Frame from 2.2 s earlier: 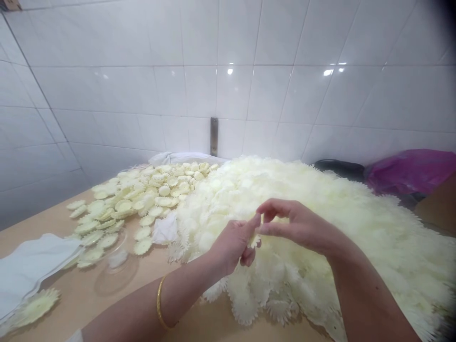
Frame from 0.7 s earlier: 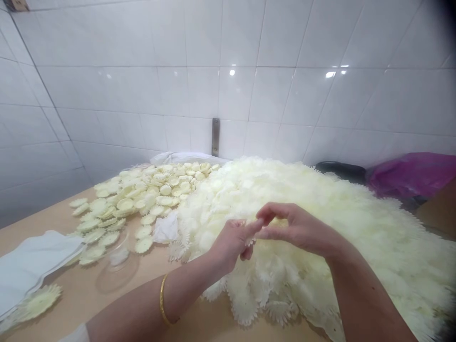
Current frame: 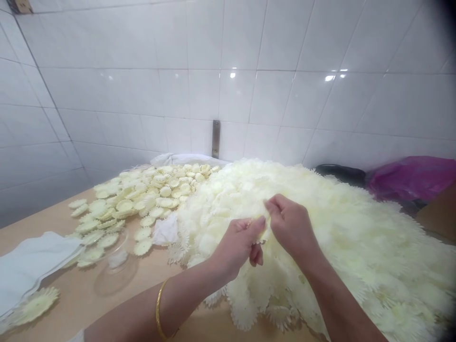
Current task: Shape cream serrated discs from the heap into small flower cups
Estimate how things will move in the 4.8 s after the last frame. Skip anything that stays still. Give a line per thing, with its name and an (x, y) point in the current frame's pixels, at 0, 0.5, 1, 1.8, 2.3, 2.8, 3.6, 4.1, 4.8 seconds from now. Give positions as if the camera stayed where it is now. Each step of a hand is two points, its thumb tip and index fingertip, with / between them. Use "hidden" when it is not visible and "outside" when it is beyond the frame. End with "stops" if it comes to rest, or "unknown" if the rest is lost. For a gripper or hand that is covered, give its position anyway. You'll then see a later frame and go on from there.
small stack of cream serrated discs: (262, 231) (289, 268) (261, 243) (259, 234) (238, 251) (242, 246) (253, 248) (241, 245) (253, 251)
left hand: (265, 216)/(256, 239) (295, 257)/(283, 286) (269, 234)/(260, 250) (270, 227)/(266, 233) (250, 250)/(243, 254) (248, 229)/(241, 245) (255, 239)/(249, 256) (245, 237)/(233, 253) (260, 255)/(255, 260)
right hand: (267, 201)/(274, 217) (312, 186)/(325, 207) (282, 202)/(283, 215) (264, 208)/(268, 222) (289, 218)/(293, 227) (252, 237)/(251, 235) (267, 227)/(267, 238) (275, 224)/(280, 222) (258, 238)/(264, 258)

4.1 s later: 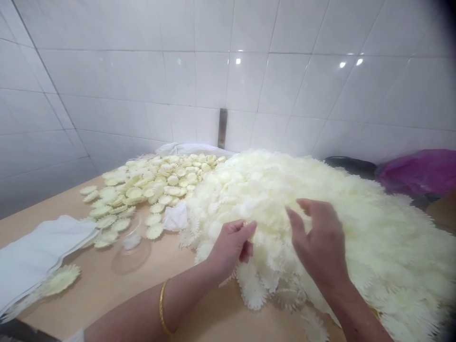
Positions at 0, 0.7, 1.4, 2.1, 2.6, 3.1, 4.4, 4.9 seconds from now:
small stack of cream serrated discs: (251, 231) (262, 237) (263, 236) (260, 234) (268, 240) (255, 236) (251, 236) (250, 231)
left hand: (255, 223)/(243, 238) (270, 240)/(264, 246) (267, 237)/(259, 241) (268, 240)/(264, 240) (270, 237)/(260, 245) (264, 238)/(259, 234) (261, 231)/(255, 240) (257, 227)/(255, 241)
right hand: (287, 212)/(291, 209) (268, 225)/(273, 244) (280, 219)/(276, 233) (257, 239)/(255, 237) (277, 218)/(282, 237) (304, 213)/(298, 228) (292, 216)/(290, 211) (292, 204)/(303, 212)

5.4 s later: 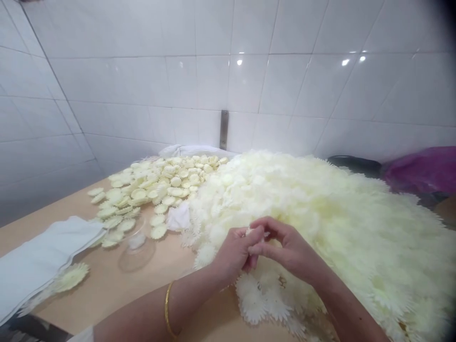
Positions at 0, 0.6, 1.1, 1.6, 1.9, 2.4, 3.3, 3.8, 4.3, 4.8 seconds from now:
small stack of cream serrated discs: (251, 234) (259, 239) (261, 235) (261, 238) (264, 237) (252, 231) (252, 246) (264, 237) (258, 241) (254, 227)
left hand: (260, 225)/(253, 253) (260, 229)/(265, 243) (266, 235)/(262, 238) (269, 235)/(262, 243) (270, 233)/(265, 243) (265, 233)/(263, 240) (265, 231)/(256, 254) (272, 236)/(267, 253) (268, 245)/(257, 261) (263, 230)/(250, 247)
right hand: (255, 241)/(253, 234) (265, 231)/(261, 234) (269, 222)/(270, 232) (282, 219)/(288, 237) (287, 213)/(292, 232) (308, 208)/(310, 227) (257, 248)/(260, 243) (283, 219)/(286, 237) (311, 211)/(312, 228) (288, 217)/(287, 217)

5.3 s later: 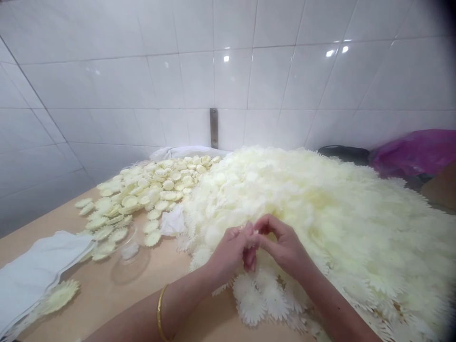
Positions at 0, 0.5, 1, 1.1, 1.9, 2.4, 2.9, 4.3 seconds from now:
small stack of cream serrated discs: (253, 235) (249, 231) (253, 235) (255, 234) (245, 229) (251, 234) (256, 235) (255, 234)
left hand: (252, 224)/(251, 252) (253, 228)/(244, 238) (260, 234)/(246, 240) (261, 235)/(248, 238) (254, 229)/(245, 242) (253, 230)/(242, 244) (258, 237)/(249, 246) (254, 233)/(247, 243)
right hand: (253, 233)/(258, 235) (258, 227)/(258, 229) (259, 225)/(263, 237) (267, 217)/(271, 232) (310, 202)/(307, 207) (260, 228)/(263, 233) (274, 217)/(275, 230) (264, 223)/(264, 234)

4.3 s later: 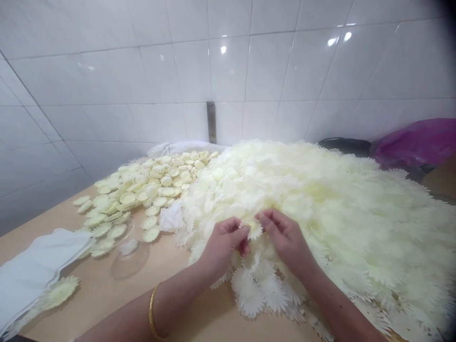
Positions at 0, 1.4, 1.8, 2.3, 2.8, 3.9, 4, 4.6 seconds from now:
left hand: (251, 227)/(244, 237) (254, 226)/(246, 237) (251, 228)/(246, 237) (252, 228)/(248, 238) (253, 233)/(248, 224) (252, 228)/(251, 229) (253, 228)/(249, 235) (252, 228)/(248, 235)
right hand: (261, 216)/(261, 227) (280, 205)/(279, 218) (293, 209)/(285, 200) (257, 224)/(255, 217) (255, 224)/(259, 236) (253, 228)/(259, 241) (252, 229)/(260, 242) (255, 225)/(258, 228)

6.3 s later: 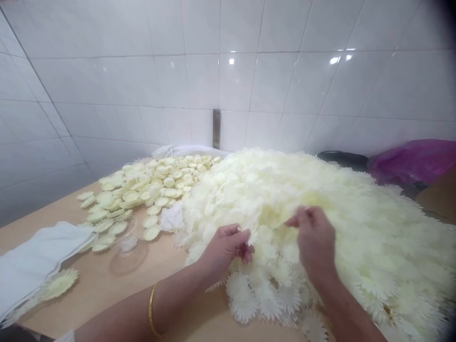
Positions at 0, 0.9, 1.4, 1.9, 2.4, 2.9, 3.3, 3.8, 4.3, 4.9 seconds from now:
small stack of cream serrated discs: (244, 235) (269, 222) (271, 222) (268, 223) (267, 221) (271, 219) (266, 221) (265, 218) (262, 225) (264, 218)
left hand: (252, 231)/(245, 242) (273, 224)/(272, 236) (269, 218)/(267, 222) (270, 221)/(265, 220) (267, 217)/(261, 218) (271, 214)/(269, 225) (270, 218)/(263, 221) (267, 210)/(256, 220) (268, 209)/(256, 224) (268, 216)/(253, 231)
right hand: (294, 211)/(292, 221) (270, 217)/(268, 220) (277, 213)/(286, 229) (274, 216)/(275, 229) (272, 215)/(275, 226) (280, 218)/(285, 230) (272, 222)/(270, 230) (275, 217)/(272, 227) (268, 221)/(266, 228) (310, 208)/(306, 215)

